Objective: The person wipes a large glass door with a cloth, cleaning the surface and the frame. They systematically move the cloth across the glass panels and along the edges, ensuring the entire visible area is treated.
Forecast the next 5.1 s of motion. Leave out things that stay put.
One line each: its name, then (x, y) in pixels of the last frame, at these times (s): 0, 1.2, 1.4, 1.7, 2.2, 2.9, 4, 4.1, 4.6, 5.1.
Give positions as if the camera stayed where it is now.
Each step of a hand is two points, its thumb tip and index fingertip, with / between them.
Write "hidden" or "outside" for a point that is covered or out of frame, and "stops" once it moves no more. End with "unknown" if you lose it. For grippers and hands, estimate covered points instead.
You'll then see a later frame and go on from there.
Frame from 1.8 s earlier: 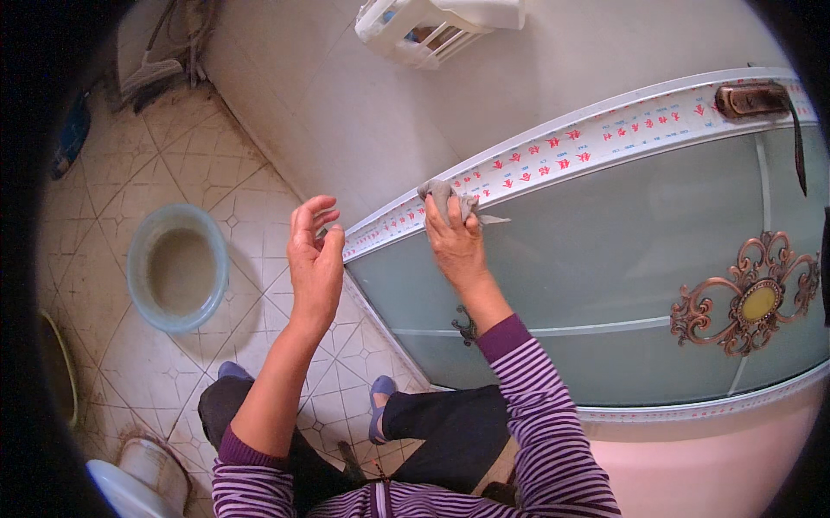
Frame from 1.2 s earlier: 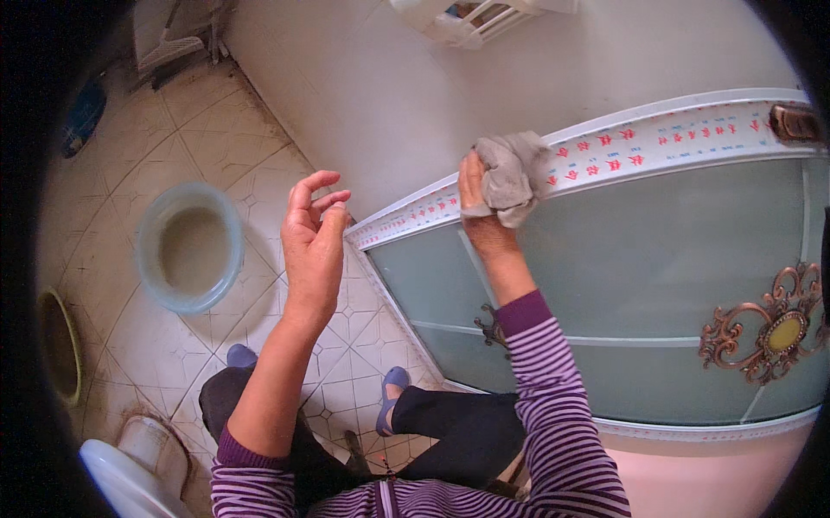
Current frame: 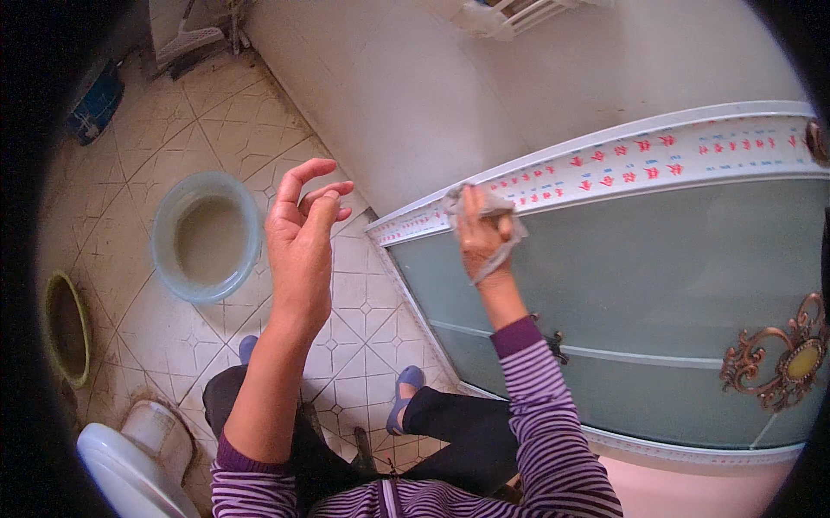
gray cleaning cloth: (485, 216) (389, 232) (428, 233) (660, 226) (599, 227) (702, 272) (556, 321) (584, 333) (623, 404) (677, 404)
left hand: (330, 190)/(331, 164) (313, 192)/(317, 168) (311, 195)/(315, 170) (350, 204)/(356, 180) (396, 219)/(400, 199) (419, 226)/(425, 209) (528, 306)/(530, 291) (579, 323)/(580, 306) (658, 373)/(664, 355) (670, 379)/(706, 367)
right hand: (463, 218)/(464, 193) (390, 248)/(385, 234) (425, 251)/(421, 231) (635, 232)/(654, 198) (588, 226)/(604, 194) (673, 274)/(702, 252) (545, 339)/(561, 316) (563, 343)/(589, 320) (638, 416)/(638, 376) (692, 403)/(698, 395)

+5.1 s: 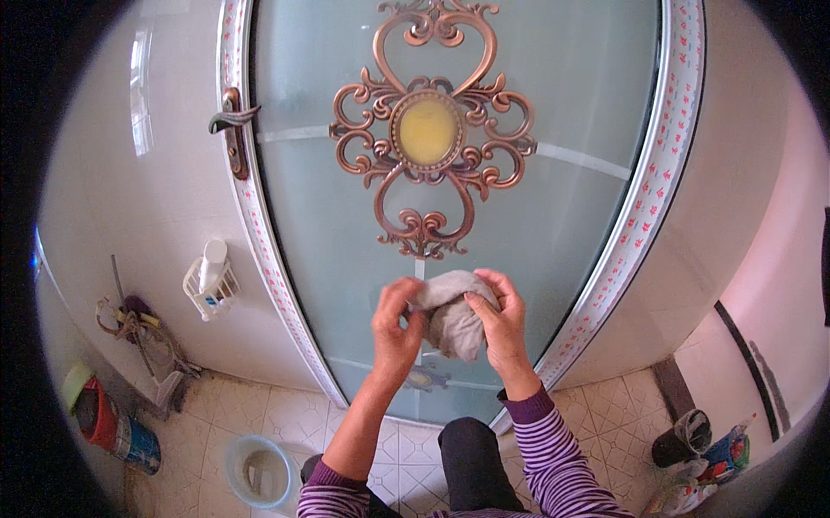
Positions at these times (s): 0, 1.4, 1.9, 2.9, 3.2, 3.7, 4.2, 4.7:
gray cleaning cloth: (454, 312) (451, 171) (456, 178) (522, 263) (561, 205) (575, 223) (557, 278) (586, 260)
left hand: (419, 313)/(413, 279) (428, 176)/(434, 127) (428, 179)/(434, 130) (513, 277)/(505, 236) (550, 229)/(547, 177) (569, 230)/(574, 180) (550, 289)/(562, 253) (582, 284)/(588, 243)
right hand: (467, 293)/(475, 279) (477, 184)/(474, 145) (476, 202)/(473, 161) (525, 275)/(534, 246) (561, 232)/(576, 197) (582, 245)/(585, 218) (558, 307)/(559, 283) (573, 296)/(590, 274)

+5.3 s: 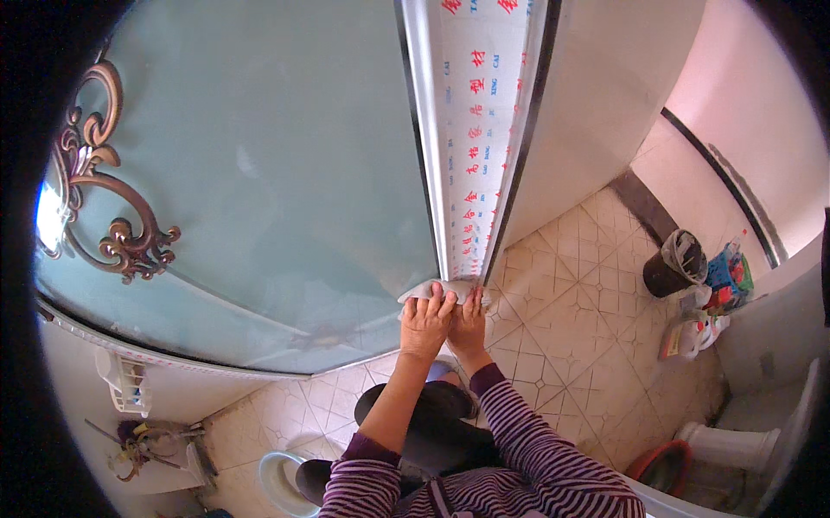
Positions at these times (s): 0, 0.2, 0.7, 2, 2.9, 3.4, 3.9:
gray cleaning cloth: (444, 294) (437, 306) (407, 316) (407, 314) (419, 286) (405, 164) (387, 297)
left hand: (446, 312)/(445, 293) (442, 327)/(446, 305) (412, 335)/(393, 313) (415, 337)/(384, 321) (441, 323)/(405, 295) (449, 247)/(373, 186) (396, 321)/(377, 293)
right hand: (444, 311)/(453, 295) (430, 329)/(441, 305) (405, 337)/(410, 315) (408, 333)/(402, 316) (411, 309)/(417, 282) (378, 225)/(391, 175) (383, 331)/(394, 286)

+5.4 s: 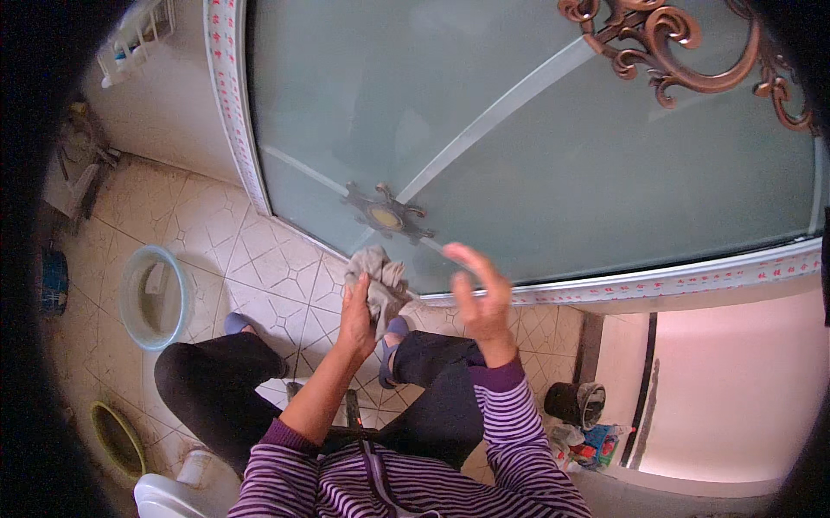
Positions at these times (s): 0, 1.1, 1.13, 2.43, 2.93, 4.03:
gray cleaning cloth: (376, 278) (374, 235) (383, 238) (280, 164) (315, 186) (279, 162)
left hand: (370, 274)/(387, 264) (399, 238)/(377, 237) (416, 241)/(384, 241) (321, 166)/(284, 163) (360, 188)/(328, 168) (313, 172)/(282, 162)
right hand: (462, 277)/(450, 258) (473, 261)/(461, 252) (471, 259)/(458, 250) (358, 214)/(338, 190) (333, 202)/(318, 179) (344, 197)/(337, 190)

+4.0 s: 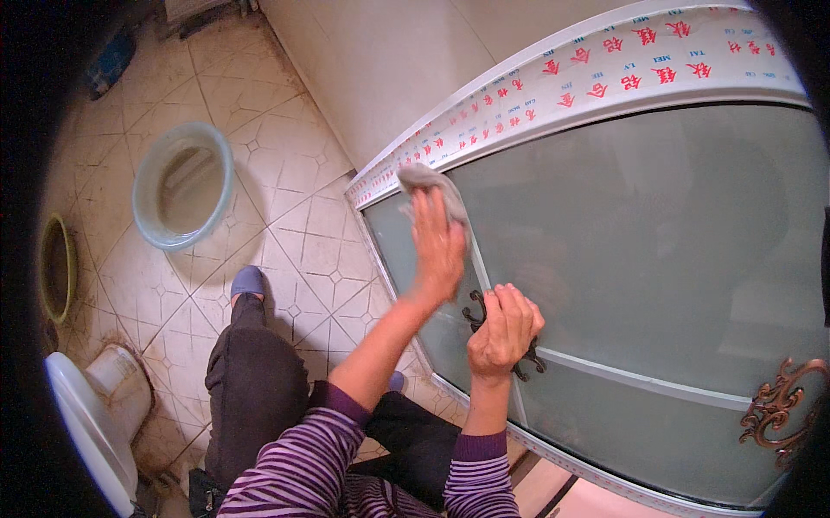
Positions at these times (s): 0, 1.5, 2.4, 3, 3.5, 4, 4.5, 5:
gray cleaning cloth: (432, 193) (434, 263) (421, 197) (388, 215) (374, 226) (380, 234) (430, 239) (434, 282)
left hand: (459, 234)/(435, 196) (453, 290)/(433, 259) (438, 232)/(426, 194) (402, 232)/(385, 210) (378, 230)/(365, 217) (385, 236)/(373, 226) (453, 265)/(429, 235) (404, 260)/(436, 251)
right hand: (492, 308)/(489, 293) (487, 319)/(482, 305) (477, 333)/(473, 319) (463, 327)/(459, 314) (467, 330)/(459, 320) (472, 327)/(463, 318) (478, 325)/(470, 314) (490, 318)/(494, 291)

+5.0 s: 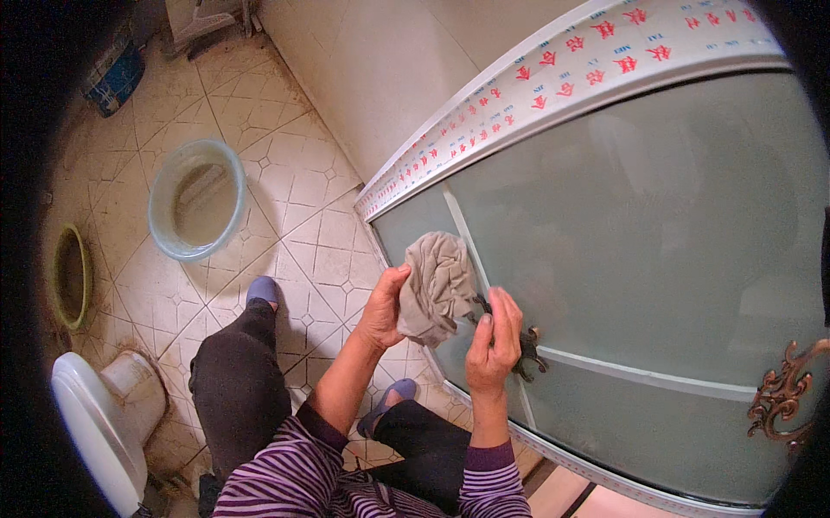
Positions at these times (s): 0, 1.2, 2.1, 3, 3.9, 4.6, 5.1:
gray cleaning cloth: (436, 286) (365, 274) (480, 313) (400, 290) (450, 323) (421, 321) (469, 343)
left hand: (406, 265)/(437, 257) (361, 261)/(365, 259) (506, 350)/(490, 312) (396, 282)/(394, 283) (457, 318)/(452, 313) (421, 310)/(432, 309) (471, 331)/(491, 328)
right hand: (490, 319)/(493, 292) (438, 330)/(440, 314) (508, 349)/(508, 337) (514, 372)/(509, 354) (519, 368)/(519, 354) (524, 383)/(521, 375) (566, 402)/(565, 393)

